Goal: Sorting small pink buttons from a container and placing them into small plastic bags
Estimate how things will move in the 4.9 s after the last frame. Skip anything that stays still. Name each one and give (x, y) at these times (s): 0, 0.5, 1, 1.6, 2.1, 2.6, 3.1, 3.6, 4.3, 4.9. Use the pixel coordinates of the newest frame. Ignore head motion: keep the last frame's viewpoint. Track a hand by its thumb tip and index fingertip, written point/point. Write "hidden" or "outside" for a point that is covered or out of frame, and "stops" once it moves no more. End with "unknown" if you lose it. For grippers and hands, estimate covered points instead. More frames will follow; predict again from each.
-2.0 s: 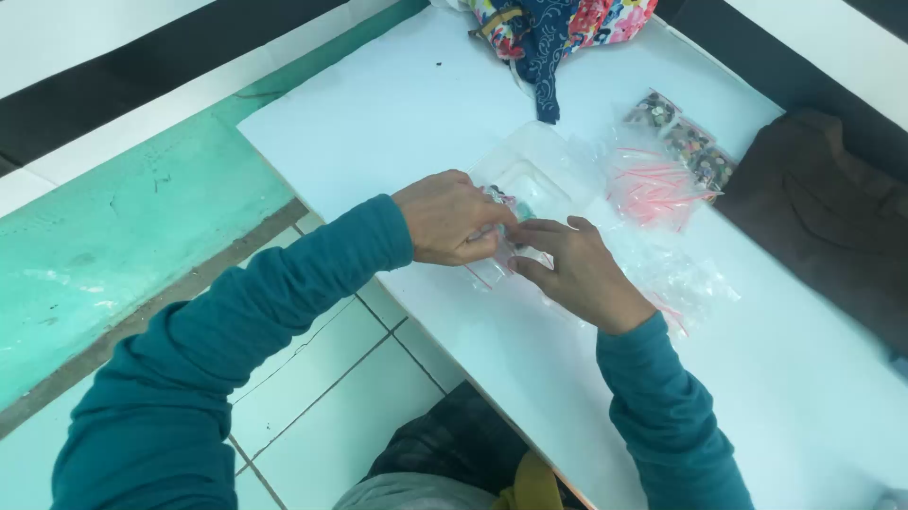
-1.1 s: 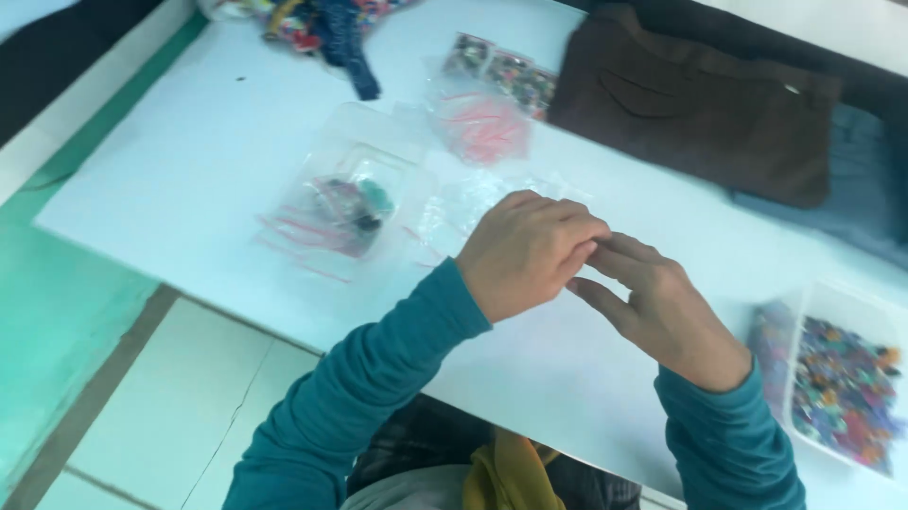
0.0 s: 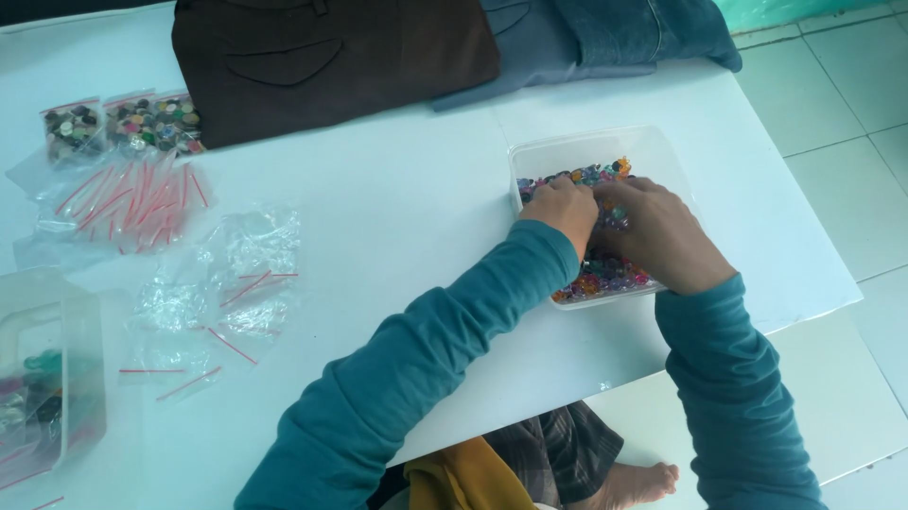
translucent purple button: hidden hidden hidden hidden hidden hidden hidden (506, 222) (385, 261) (389, 262)
translucent purple button: hidden hidden hidden hidden hidden hidden hidden (525, 217) (410, 251) (411, 253)
left hand: (574, 220)/(565, 203) (565, 255)/(561, 239) (573, 265)/(584, 206) (597, 229)/(620, 182) (584, 204)/(605, 190) (595, 229)/(595, 224) (594, 232)/(587, 222) (512, 230)/(498, 214) (388, 272)/(383, 255) (509, 230)/(515, 214)
right hand: (600, 237)/(589, 191) (629, 274)/(623, 201) (616, 273)/(609, 206) (626, 210)/(610, 184) (645, 198)/(623, 177) (619, 231)/(616, 210) (609, 237)/(605, 201) (519, 223)/(513, 201) (408, 263)/(386, 240) (559, 232)/(538, 219)

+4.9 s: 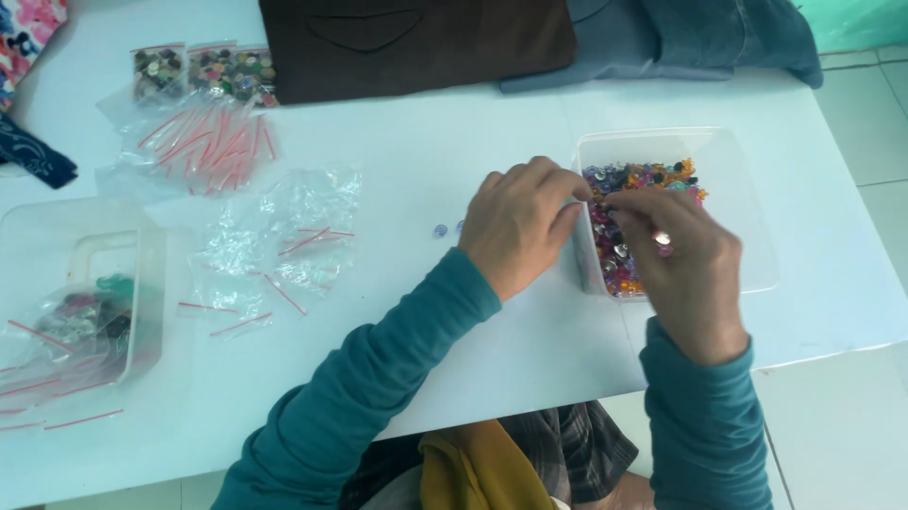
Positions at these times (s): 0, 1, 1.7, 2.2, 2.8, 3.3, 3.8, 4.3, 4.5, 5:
translucent purple button: hidden hidden (509, 260) (474, 253) (466, 255) stops
left hand: (575, 209)/(584, 193) (666, 206)/(664, 182) (451, 278)/(444, 264) (449, 274)/(439, 256) (471, 282)/(465, 260) (624, 256)/(634, 252) (637, 268)/(633, 249) (652, 245)/(641, 239) (642, 255)/(621, 247) (448, 301)/(437, 287)
right hand: (628, 215)/(610, 199) (687, 220)/(675, 190) (507, 269)/(494, 258) (465, 264)/(454, 246) (491, 278)/(476, 272) (662, 247)/(657, 235) (650, 264)/(651, 246) (665, 246)/(658, 232) (650, 241)/(652, 228) (482, 294)/(482, 280)

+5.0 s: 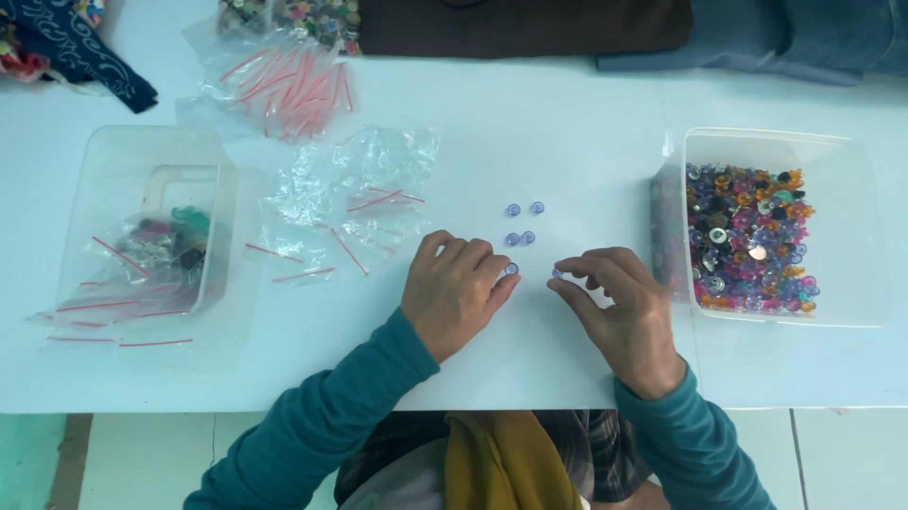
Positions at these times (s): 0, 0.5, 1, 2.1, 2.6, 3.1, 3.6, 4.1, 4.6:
translucent purple button: (558, 273) (538, 268) stops
translucent purple button: hidden hidden hidden hidden (752, 192) (537, 172) stops
left hand: (515, 280)/(505, 264) (516, 276)/(503, 262) (527, 277)/(518, 256) (731, 230)/(735, 225) (668, 149)/(660, 144) (515, 171)/(512, 162) (516, 169)/(512, 165) (693, 197)/(703, 190) (758, 247)/(764, 236)
right hand: (557, 279)/(561, 265) (532, 274)/(540, 261) (557, 280)/(557, 267) (772, 239)/(770, 223) (748, 202)/(765, 176) (543, 180)/(537, 165) (545, 182)/(539, 162) (720, 213)/(723, 190) (822, 255)/(803, 240)

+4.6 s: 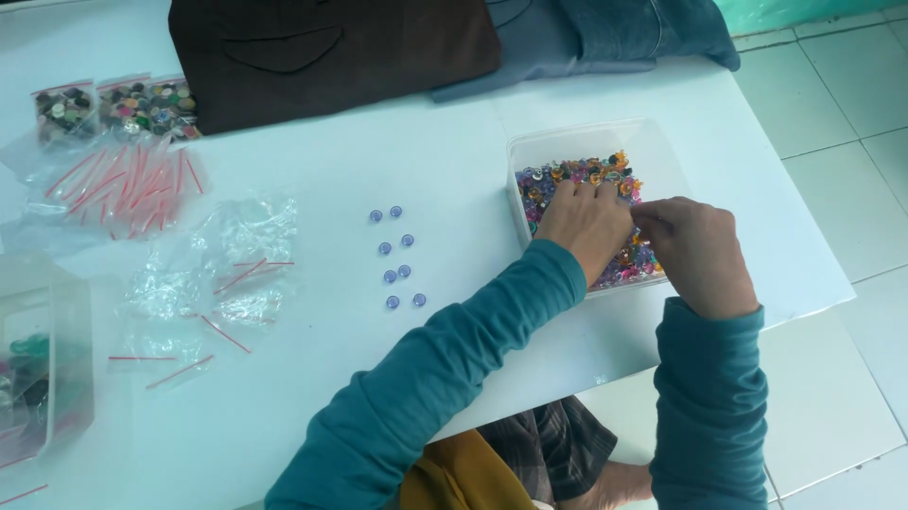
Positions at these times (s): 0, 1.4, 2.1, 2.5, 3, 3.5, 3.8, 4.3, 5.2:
small clear zip bag with red seal: (264, 239) (264, 239) (264, 239) (264, 239) (264, 239) (264, 239) (264, 239) (271, 266) (370, 236)
translucent purple button: hidden hidden (623, 209) (411, 319) (410, 330) (410, 339) stops
translucent purple button: hidden hidden (640, 197) (473, 308) (430, 332) stops
left hand: (603, 227)/(604, 216) (608, 207)/(611, 190) (634, 214)/(613, 188) (400, 336)/(393, 319) (389, 348)/(383, 345) (296, 334)/(290, 327) (205, 352)/(206, 342) (212, 295)/(207, 263) (336, 241)/(316, 261)
right hand: (648, 223)/(630, 213) (635, 206)/(633, 196) (630, 216)/(633, 189) (458, 322)/(446, 315) (415, 348)/(403, 338) (345, 323)/(325, 301) (259, 279)/(243, 262) (228, 278)/(218, 274) (340, 269)/(348, 245)

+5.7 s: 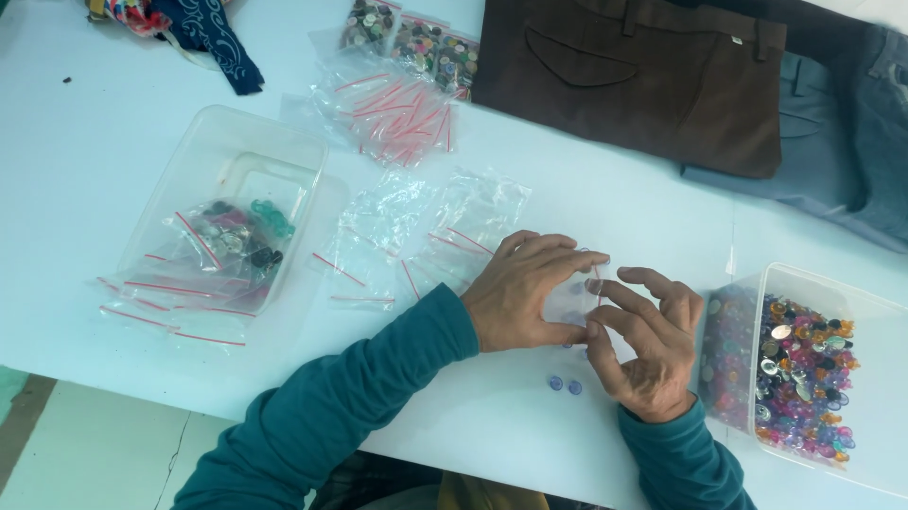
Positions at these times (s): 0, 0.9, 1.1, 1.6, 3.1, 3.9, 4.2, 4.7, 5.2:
small clear zip bag with red seal: (576, 295) (565, 257) (563, 257) (569, 267) stops
left hand: (592, 338)/(602, 258) (570, 282)/(574, 220) (570, 284)/(573, 223) (571, 292)/(578, 237) stops
right hand: (595, 321)/(590, 324) (587, 258)/(594, 241) (587, 255)/(588, 243) (600, 283)/(601, 262) (583, 292)/(582, 273) (591, 288)/(595, 262) (590, 289)/(595, 262) (603, 284)/(606, 265) (575, 324)/(569, 300)

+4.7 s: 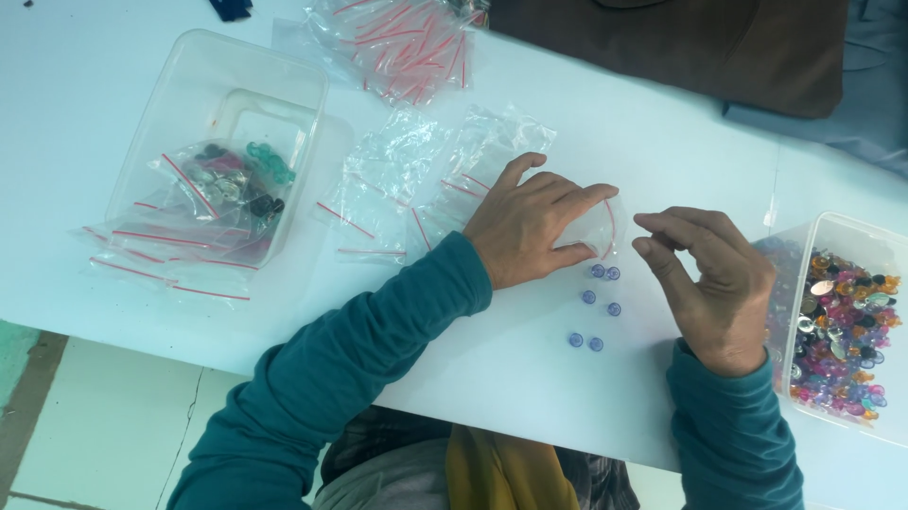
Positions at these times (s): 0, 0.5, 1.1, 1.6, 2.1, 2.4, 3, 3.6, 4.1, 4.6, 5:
small clear zip bag with red seal: (597, 227) (597, 226) (597, 227) (598, 233) (597, 238) (600, 233) (599, 233) (603, 251) stops
translucent purple button: (599, 271) (599, 271) (614, 256) (597, 244) (581, 233) hidden hidden hidden hidden hidden hidden
translucent purple button: (613, 273) (613, 273) (627, 259) (639, 252) hidden hidden hidden hidden hidden hidden hidden
translucent purple button: (589, 296) (589, 296) (589, 296) (589, 296) (589, 296) (589, 296) (582, 295) hidden hidden (639, 267) hidden
translucent purple button: (614, 309) (614, 309) (614, 309) (614, 309) (614, 309) (614, 309) (629, 292) (648, 271) (638, 268) hidden hidden
left hand: (594, 253)/(611, 190) (597, 254)/(609, 191) (596, 253)/(611, 190) (597, 259)/(615, 198) (596, 262)/(616, 200) (597, 257)/(613, 197) (595, 255)/(614, 199) (598, 275)/(620, 217) stops
right hand: (639, 242)/(644, 220) (601, 285)/(596, 259) (616, 275)/(617, 244) (628, 261)/(635, 230) (627, 258)/(635, 230) (620, 321)/(614, 271) (584, 308)/(574, 285) (641, 283)/(647, 261) (633, 286)/(640, 258) (634, 284)/(646, 252) (630, 312)/(638, 279)

